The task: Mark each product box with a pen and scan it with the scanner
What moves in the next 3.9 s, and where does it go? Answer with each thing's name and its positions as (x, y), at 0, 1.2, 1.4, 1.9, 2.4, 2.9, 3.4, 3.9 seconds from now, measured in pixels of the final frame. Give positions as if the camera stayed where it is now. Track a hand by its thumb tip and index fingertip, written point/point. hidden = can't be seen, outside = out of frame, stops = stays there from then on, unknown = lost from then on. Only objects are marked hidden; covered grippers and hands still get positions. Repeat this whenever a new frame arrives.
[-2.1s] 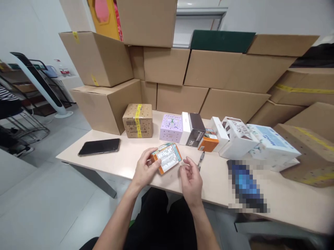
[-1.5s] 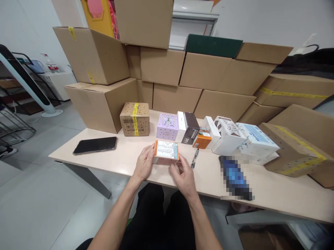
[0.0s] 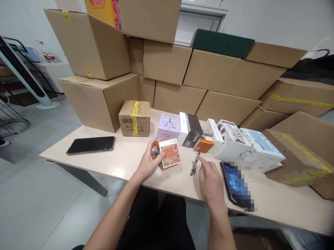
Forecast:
black and clear pen: (195, 165) (188, 169) (188, 168) (184, 166) (184, 165) (202, 171) (196, 170) (191, 162)
left hand: (165, 152)/(157, 139) (165, 160)/(159, 140) (165, 160)/(158, 141) (165, 160)/(159, 141) (165, 160)/(159, 140) (165, 159)/(156, 140) (166, 156)/(160, 140) (165, 154)/(162, 144)
right hand: (202, 168)/(197, 159) (176, 156)/(174, 152) (174, 156)/(172, 153) (172, 155)/(170, 154) (172, 154)/(169, 154) (196, 160)/(195, 153) (199, 166)/(192, 157) (227, 186)/(245, 183)

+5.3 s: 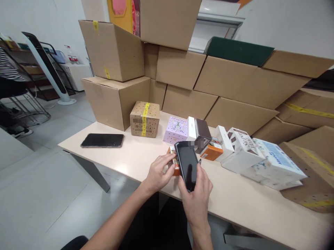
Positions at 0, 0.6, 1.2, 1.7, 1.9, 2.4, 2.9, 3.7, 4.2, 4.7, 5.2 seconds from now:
small orange patterned box: (174, 160) (174, 159) (174, 159) (174, 159) (174, 159) (181, 160) (177, 159) (171, 155) (148, 141) (147, 136) (147, 136)
black handheld scanner: (187, 165) (188, 165) (188, 165) (188, 165) (188, 165) (232, 189) (246, 200) (245, 199) (248, 200) (247, 197) (247, 193)
left hand: (174, 166)/(177, 155) (174, 166)/(179, 155) (173, 166)/(179, 155) (174, 166)/(179, 155) (174, 166)/(179, 155) (180, 172)/(181, 160) (172, 170)/(175, 159) (177, 169)/(169, 156) (154, 149)/(148, 143) (174, 142)/(173, 133) (184, 143)/(184, 135)
right hand: (182, 177)/(198, 163) (181, 177)/(198, 163) (181, 177)/(198, 164) (181, 177)/(198, 164) (181, 177)/(199, 164) (224, 197)/(247, 190) (240, 203)/(259, 203) (236, 201)/(254, 202) (237, 201)/(254, 201) (238, 200)/(252, 199) (246, 197)/(260, 197)

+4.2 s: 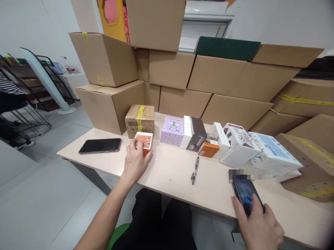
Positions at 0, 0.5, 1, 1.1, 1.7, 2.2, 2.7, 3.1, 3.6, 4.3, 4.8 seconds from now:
purple dotted box: (172, 130) (172, 130) (173, 131) (171, 134) (172, 151) (172, 146) (172, 156) (177, 155) (178, 154) (174, 154) (174, 158)
black handheld scanner: (246, 194) (245, 191) (245, 187) (245, 187) (247, 192) stops
left hand: (150, 151)/(144, 145) (169, 142)/(167, 134) (180, 143)/(179, 134) (179, 148)/(179, 139) (160, 154)/(162, 150) (160, 160)/(160, 148) (156, 165)/(156, 148) (152, 170)/(158, 153) (165, 170)/(163, 149) (160, 158)/(159, 147) (161, 159)/(161, 150)
right hand: (236, 196)/(253, 195) (237, 195)/(252, 193) (244, 191)/(259, 191) (249, 193)/(260, 191) (183, 165)/(184, 157) (181, 167)/(185, 156) (172, 176)/(187, 155) (181, 169)/(188, 153) (186, 163)/(187, 155) (185, 165)/(188, 151) (192, 162)/(187, 153)

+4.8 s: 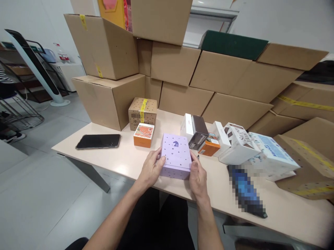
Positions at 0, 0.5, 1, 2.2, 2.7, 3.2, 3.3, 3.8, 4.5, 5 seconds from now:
purple dotted box: (175, 156) (176, 155) (176, 154) (174, 153) (176, 153) (176, 152) (176, 153) (177, 152) (178, 152) (170, 148)
black and clear pen: (198, 158) (193, 169) (216, 169) (198, 157) (218, 170) (196, 168) stops
black handheld scanner: (246, 191) (246, 191) (246, 191) (246, 191) (246, 191) (246, 191) (246, 191) (242, 188) (217, 181) (187, 166)
left hand: (163, 157)/(163, 147) (171, 170)/(170, 155) (169, 167)/(170, 155) (167, 166)/(169, 160) (167, 165)/(169, 159) (168, 164)/(169, 157) (168, 164)/(169, 157) (167, 165)/(170, 157) (171, 164)/(174, 158) (170, 165)/(174, 155)
right hand: (194, 161)/(189, 151) (198, 168)/(190, 165) (208, 164)/(210, 162) (183, 153)/(182, 159) (205, 160)/(203, 154) (203, 167)/(197, 158) (207, 169)/(205, 159) (234, 190)/(256, 190) (209, 190)/(233, 180) (180, 179)/(200, 166)

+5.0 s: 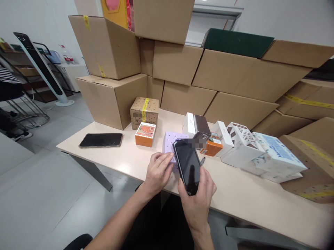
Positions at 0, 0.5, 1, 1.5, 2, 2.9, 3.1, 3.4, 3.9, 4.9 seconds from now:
purple dotted box: (171, 147) (170, 147) (171, 147) (170, 146) (178, 151) (168, 129) stops
white power bank box: (190, 125) (190, 125) (190, 125) (190, 125) (190, 125) (190, 125) (190, 125) (192, 123) (184, 145) (176, 157)
black handheld scanner: (188, 165) (188, 165) (188, 165) (188, 166) (241, 191) (253, 195) stops
left hand: (172, 164)/(175, 154) (172, 164)/(176, 155) (172, 163)/(176, 154) (172, 164)/(173, 152) (173, 165)/(177, 158) (172, 139)/(178, 135) (173, 136)/(176, 133) (190, 134)/(189, 130) (170, 156)/(172, 149) (156, 153)/(154, 145)
right hand: (181, 178)/(202, 166) (181, 178)/(202, 166) (181, 178)/(202, 165) (181, 179)/(203, 166) (232, 196)/(259, 192) (230, 188)/(242, 182) (218, 182)/(220, 177) (216, 183)/(215, 178) (216, 182)/(215, 178) (189, 168)/(194, 159)

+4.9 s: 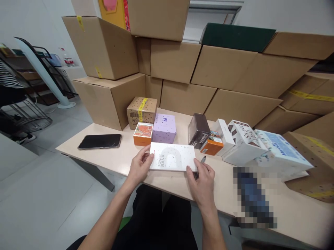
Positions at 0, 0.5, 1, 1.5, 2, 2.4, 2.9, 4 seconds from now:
white power bank box: (173, 158) (173, 155) (172, 154) (173, 156) (174, 161) (172, 162) (172, 166) (170, 164)
black and clear pen: (201, 163) (201, 163) (201, 163) (201, 163) (201, 168) (201, 170) (203, 172) (209, 164)
left hand: (154, 154)/(152, 145) (154, 159)/(152, 143) (149, 170)/(151, 144) (153, 164)/(152, 145) (153, 157)/(154, 148) (153, 154)/(150, 144) (159, 171)/(165, 165) (190, 183)/(194, 173)
right hand: (188, 168)/(193, 159) (190, 168)/(194, 159) (194, 172)/(196, 157) (196, 171)/(199, 158) (196, 168)/(203, 158) (205, 170)/(199, 161) (207, 172)/(205, 168) (199, 160)/(198, 162)

